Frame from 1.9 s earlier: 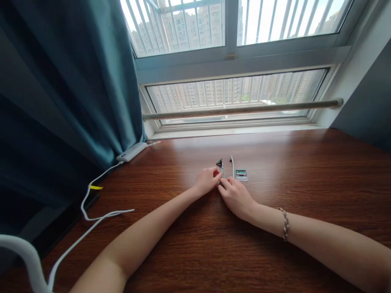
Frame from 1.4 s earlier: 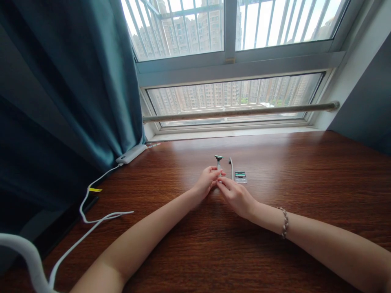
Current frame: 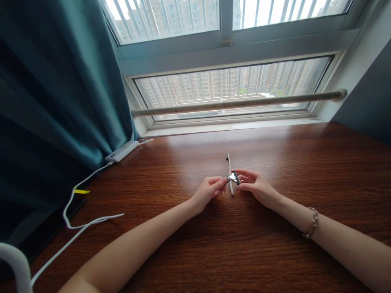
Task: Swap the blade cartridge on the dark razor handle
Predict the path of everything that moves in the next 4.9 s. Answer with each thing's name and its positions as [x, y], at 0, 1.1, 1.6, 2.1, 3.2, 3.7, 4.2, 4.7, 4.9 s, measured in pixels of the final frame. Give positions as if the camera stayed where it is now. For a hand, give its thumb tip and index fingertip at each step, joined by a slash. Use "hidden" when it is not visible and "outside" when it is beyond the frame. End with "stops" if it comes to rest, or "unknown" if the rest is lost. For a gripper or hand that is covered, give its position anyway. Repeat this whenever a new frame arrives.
dark and silver razor handle: [225, 182] [223, 183] [223, 185] [224, 187] [212, 179] stops
black and green blade cartridge: [236, 177] [235, 175] [235, 177] [237, 180] [228, 191] [225, 201] stops
left hand: [227, 178]/[223, 192] [226, 178]/[222, 192] [225, 179]/[221, 193] [227, 181]/[221, 194] [214, 168]/[216, 183] [210, 164]/[213, 181] [211, 165]/[215, 181] stops
right hand: [238, 187]/[232, 172] [237, 186]/[233, 172] [238, 186]/[234, 170] [238, 188]/[233, 174] [230, 201]/[224, 185] [227, 209]/[223, 192] [233, 189]/[235, 192] [240, 188]/[238, 181] [239, 188]/[237, 177]

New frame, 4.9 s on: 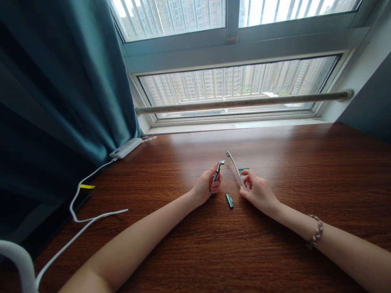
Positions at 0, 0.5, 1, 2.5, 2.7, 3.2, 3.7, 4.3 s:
dark and silver razor handle: [216, 175] [217, 177] [219, 179] [218, 176] [225, 186] [224, 187] [220, 190] [219, 191]
pale grey toothbrush: [238, 173] [253, 165] [259, 179] [263, 174] [251, 186] [253, 177] [249, 183] [249, 184]
left hand: [217, 165]/[220, 180] [220, 168]/[225, 178] [221, 180]/[222, 185] [223, 179]/[225, 179] [230, 186]/[232, 186] [227, 186]/[229, 188] [223, 184]/[230, 185] [222, 183]/[230, 186]
right hand: [243, 187]/[240, 176] [247, 174]/[245, 174] [262, 184]/[260, 184] [267, 182]/[262, 181] [260, 192]/[252, 186] [261, 185]/[255, 180] [258, 189]/[251, 183] [258, 190]/[251, 183]

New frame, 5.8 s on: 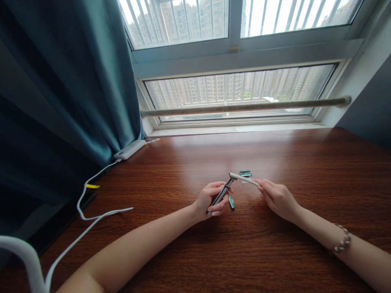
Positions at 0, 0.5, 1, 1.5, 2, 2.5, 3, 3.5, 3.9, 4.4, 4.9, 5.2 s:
pale grey toothbrush: [252, 182] [254, 181] [254, 181] [255, 181] [258, 176] [257, 180] [252, 184] [252, 186] [253, 182] stops
left hand: [226, 189]/[232, 192] [225, 187]/[233, 192] [226, 187]/[235, 193] [226, 188]/[235, 192] [224, 184]/[230, 185] [226, 184]/[231, 183] [229, 188]/[231, 184] [230, 189]/[229, 185] [229, 187]/[231, 184] [228, 188]/[231, 185] [228, 187]/[231, 184] [226, 184]/[234, 183]
right hand: [261, 189]/[252, 181] [262, 189]/[252, 183] [262, 189]/[252, 184] [263, 189]/[253, 184] [264, 187]/[258, 182] [263, 190]/[254, 184] [261, 193]/[254, 187] [261, 193]/[256, 190] [262, 193]/[252, 186] [261, 191]/[252, 185] [262, 191]/[253, 186] [262, 191]/[255, 186]

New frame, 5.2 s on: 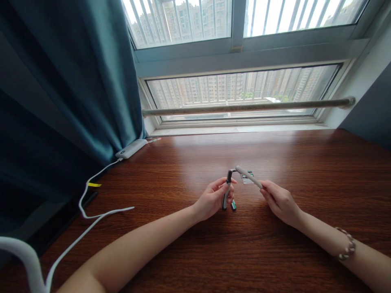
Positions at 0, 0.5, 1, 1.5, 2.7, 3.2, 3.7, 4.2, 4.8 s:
dark and silver razor handle: [227, 189] [226, 189] [224, 190] [224, 191] [223, 192] [222, 192] [221, 193] stops
pale grey toothbrush: [256, 182] [256, 182] [252, 185] [251, 187] [251, 186] [250, 187] [251, 185] [249, 195] [250, 189]
left hand: [228, 184]/[235, 184] [226, 182]/[237, 177] [225, 182]/[234, 186] [226, 182]/[234, 189] [229, 188]/[232, 186] [233, 192]/[228, 185] [229, 185]/[235, 185] [225, 183]/[232, 185] [228, 187]/[230, 184]
right hand: [264, 192]/[257, 187] [264, 191]/[258, 186] [262, 192]/[254, 184] [261, 194]/[253, 187] [262, 193]/[253, 185] [260, 195]/[252, 187] [262, 194]/[253, 187] [259, 201]/[249, 195] [260, 198]/[251, 191]

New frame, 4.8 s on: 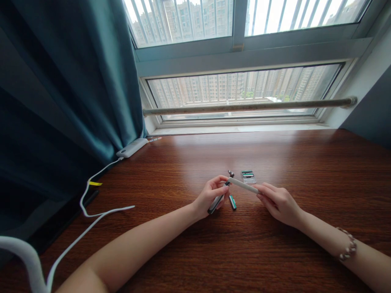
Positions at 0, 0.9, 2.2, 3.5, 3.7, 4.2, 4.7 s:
dark and silver razor handle: [221, 194] [222, 190] [224, 182] [222, 178] [222, 177] [221, 183] [218, 182]
pale grey toothbrush: [250, 189] [255, 183] [255, 184] [254, 180] [253, 182] [255, 177] [258, 177]
left hand: [229, 187]/[230, 184] [232, 190]/[233, 180] [228, 179]/[233, 184] [229, 179]/[230, 179] [227, 178]/[230, 179] [222, 173]/[231, 179] [222, 173]/[225, 177]
right hand: [261, 197]/[251, 191] [264, 193]/[253, 185] [264, 193]/[253, 185] [264, 189]/[257, 181] [263, 189]/[256, 181] [264, 189]/[257, 180] [265, 185]/[260, 184]

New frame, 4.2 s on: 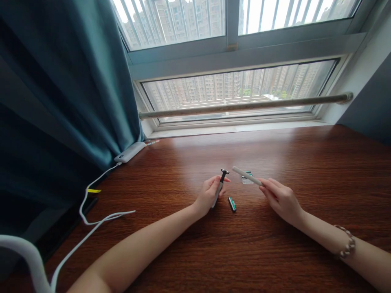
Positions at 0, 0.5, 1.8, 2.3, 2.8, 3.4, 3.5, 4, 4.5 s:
black and green blade cartridge: [232, 204] [232, 204] [232, 204] [232, 206] [234, 195] [238, 188] [242, 178] stops
pale grey toothbrush: [254, 179] [256, 179] [241, 182] [200, 187] [213, 207] [216, 206] [217, 204] [225, 186] [226, 188]
left hand: [220, 177]/[230, 182] [220, 176]/[224, 180] [224, 169]/[220, 169] [212, 168]/[209, 180] [234, 193]/[236, 202] [234, 190]/[237, 201] [230, 184]/[238, 195] [230, 186]/[230, 197] [231, 187]/[229, 197]
right hand: [262, 190]/[255, 182] [263, 187]/[258, 185] [244, 192]/[241, 195] [235, 217]/[229, 197] [233, 206]/[235, 190] [238, 199]/[235, 185] [246, 186]/[238, 179] [251, 183]/[241, 179] [250, 185]/[240, 177]

